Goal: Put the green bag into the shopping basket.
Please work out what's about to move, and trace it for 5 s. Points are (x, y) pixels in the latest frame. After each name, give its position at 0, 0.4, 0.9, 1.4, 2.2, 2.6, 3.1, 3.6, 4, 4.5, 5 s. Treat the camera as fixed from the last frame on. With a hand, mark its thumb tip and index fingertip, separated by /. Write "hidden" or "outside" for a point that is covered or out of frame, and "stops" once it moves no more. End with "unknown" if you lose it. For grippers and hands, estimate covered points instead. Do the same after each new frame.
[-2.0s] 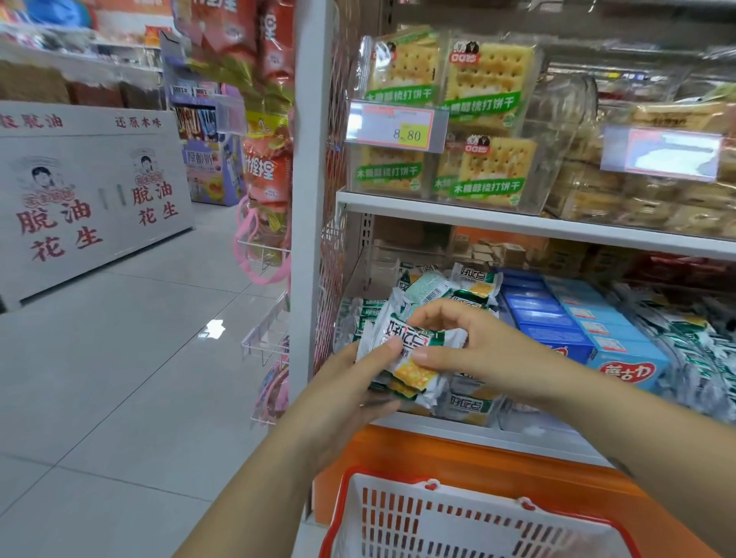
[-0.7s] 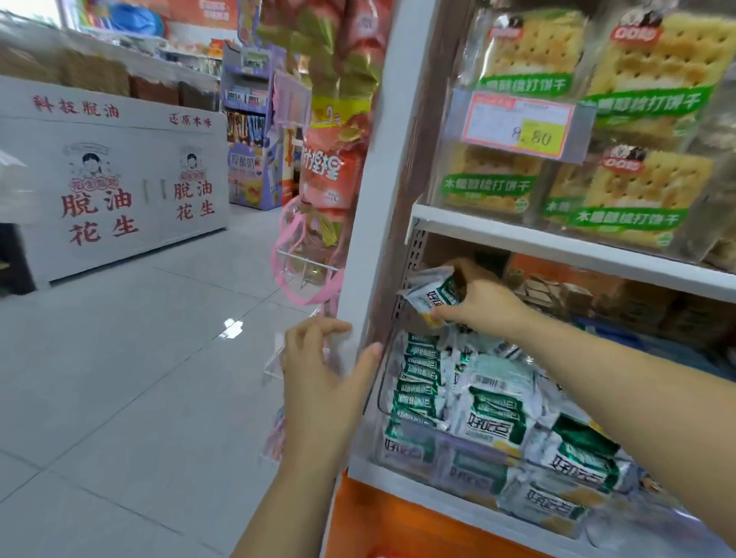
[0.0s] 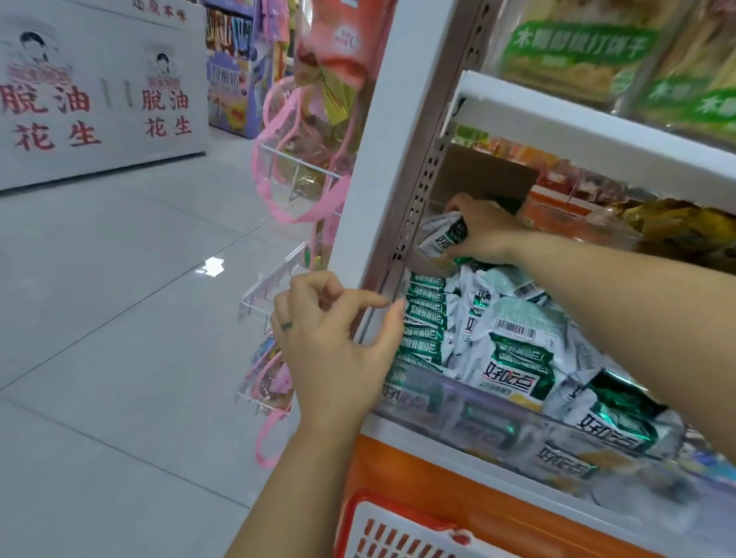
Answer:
bunch of green and white cracker packets: (443, 236) (429, 257) (426, 269) (448, 268) hidden hidden hidden hidden hidden hidden hidden
green and white cracker packet: (526, 327) (526, 327) (526, 327) (526, 327) (597, 361) (486, 339) (473, 345) (554, 401) (571, 390) (479, 208) (448, 221)
green and white cracker packet: hidden hidden hidden hidden hidden outside hidden hidden hidden (547, 212) (466, 229)
left hand: (397, 296)/(384, 300) (398, 295)/(380, 297) (397, 298)/(377, 296) (401, 297)/(387, 301) (590, 372)/(587, 309) (486, 339)/(463, 332) (470, 335)/(441, 334) (606, 396)/(533, 362) (579, 425)/(553, 328) (384, 304)/(380, 283) (402, 294)/(397, 300)
right hand: (443, 255)/(445, 212) (426, 274)/(423, 236) (442, 267)/(425, 271) (500, 285)/(483, 264) (624, 350)/(569, 354) (619, 385)/(605, 322) (645, 373)/(642, 303) (567, 460)/(557, 329) (559, 446)/(498, 317) (464, 240)/(491, 191) (441, 248)/(459, 201)

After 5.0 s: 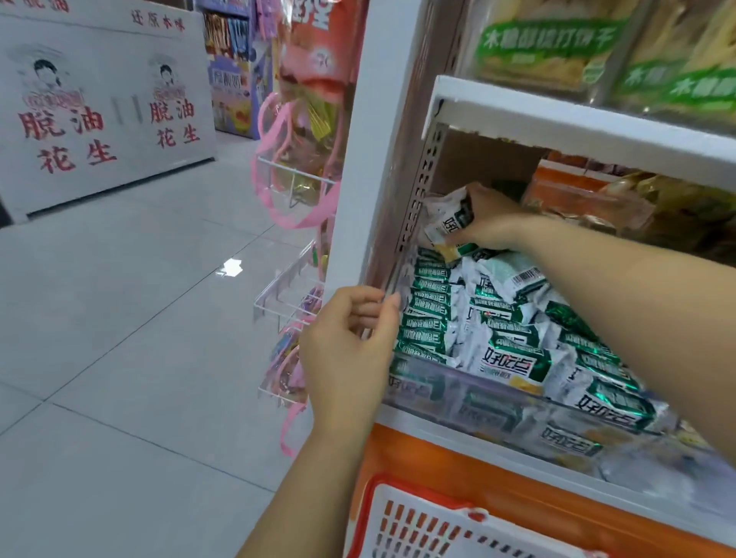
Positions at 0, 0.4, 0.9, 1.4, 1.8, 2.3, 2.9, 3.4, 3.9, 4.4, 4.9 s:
green and white cracker packet: (444, 214) (435, 228) (437, 228) (437, 226) (438, 226) (435, 225) (451, 227) hidden hidden hidden hidden
green and white cracker packet: (453, 225) (440, 239) (435, 248) (433, 244) (434, 245) (434, 243) (450, 238) stops
green and white cracker packet: (513, 277) (513, 277) (513, 277) (513, 277) (513, 277) (513, 277) (509, 270) (510, 286) (477, 265) (520, 311) (515, 279)
green and white cracker packet: hidden hidden hidden hidden hidden hidden hidden hidden (605, 293) (597, 289) (589, 315)
left hand: (397, 290)/(392, 297) (398, 292)/(390, 296) (397, 291)/(391, 297) (399, 293)/(391, 297) (398, 291)/(389, 297) (397, 291)/(390, 299) (403, 289)/(404, 280) (510, 273)/(508, 255) (487, 247)/(467, 241) (527, 247)/(528, 270) (529, 302)/(523, 255)
right hand: (441, 239)/(456, 191) (433, 249)/(434, 197) (462, 241)/(444, 235) (435, 260)/(442, 225) (436, 267)/(446, 236) (442, 254)/(442, 231) (527, 277)/(508, 240) (556, 257)/(520, 268) (582, 324)/(581, 281) (542, 327)/(547, 275) (548, 320)/(515, 263)

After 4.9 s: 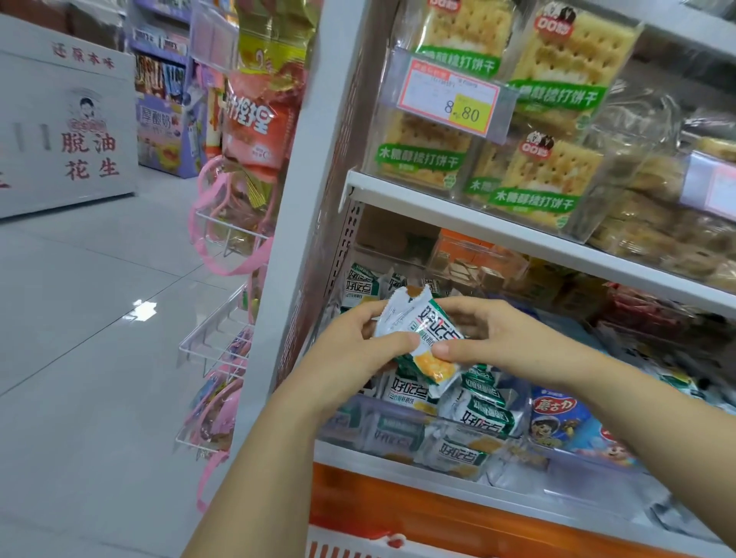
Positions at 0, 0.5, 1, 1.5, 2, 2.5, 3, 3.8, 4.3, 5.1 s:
green and white cracker packet: (403, 319) (384, 263) (353, 287) (350, 298) (356, 299) hidden hidden hidden hidden hidden
green and white cracker packet: (429, 341) (397, 285) (364, 301) (349, 314) (352, 313) (352, 313) hidden hidden hidden hidden
green and white cracker packet: hidden hidden hidden (459, 314) (467, 315) (447, 297) (355, 299) (352, 317) (352, 317) hidden
green and white cracker packet: hidden hidden hidden hidden (424, 295) hidden hidden (423, 288) (411, 288) (364, 302)
left hand: (418, 337)/(415, 301) (334, 304)/(341, 286) (315, 318)/(324, 303) (316, 320)/(322, 311) (314, 321)/(320, 310) (315, 321)/(320, 311) (315, 320)/(320, 310) (314, 323)/(320, 312) (315, 321)/(323, 311) (325, 326)/(336, 307)
right hand: (429, 350)/(409, 307) (388, 297)/(397, 257) (366, 309)/(368, 262) (359, 298)/(356, 293) (462, 320)/(464, 294) (456, 303)/(450, 271) (360, 304)/(364, 284) (414, 279)/(428, 286) (400, 283)/(424, 284) (371, 319)/(380, 295)

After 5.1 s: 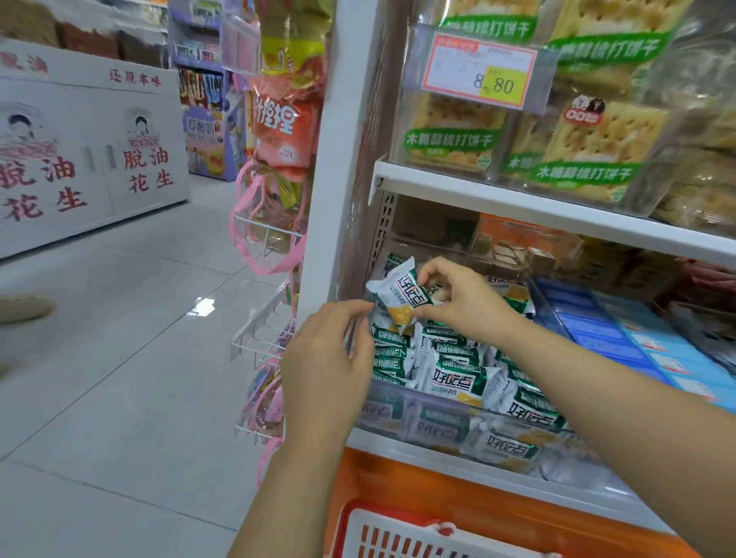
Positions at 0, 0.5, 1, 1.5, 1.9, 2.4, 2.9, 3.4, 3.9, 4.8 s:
green and white cracker packet: (401, 293) (396, 323) (401, 322) hidden hidden hidden hidden hidden hidden hidden
green and white cracker packet: (506, 292) (506, 292) (502, 284) (454, 325) (426, 298) (389, 331) hidden hidden hidden hidden
left hand: (362, 320)/(372, 301) (402, 335)/(403, 295) (401, 332)/(405, 302) (454, 328)/(447, 304) (381, 318)/(388, 285) (352, 322)/(362, 298) (434, 332)/(444, 306) (477, 357)/(478, 333) (491, 281)/(476, 294) (479, 277)/(473, 278)
right hand: (409, 310)/(418, 286) (411, 306)/(404, 287) (500, 301)/(500, 260) (436, 369)/(431, 292) (425, 310)/(425, 281) (387, 331)/(390, 302) (501, 365)/(483, 324) (518, 365)/(497, 336) (533, 322)/(510, 314) (533, 320)/(511, 317)

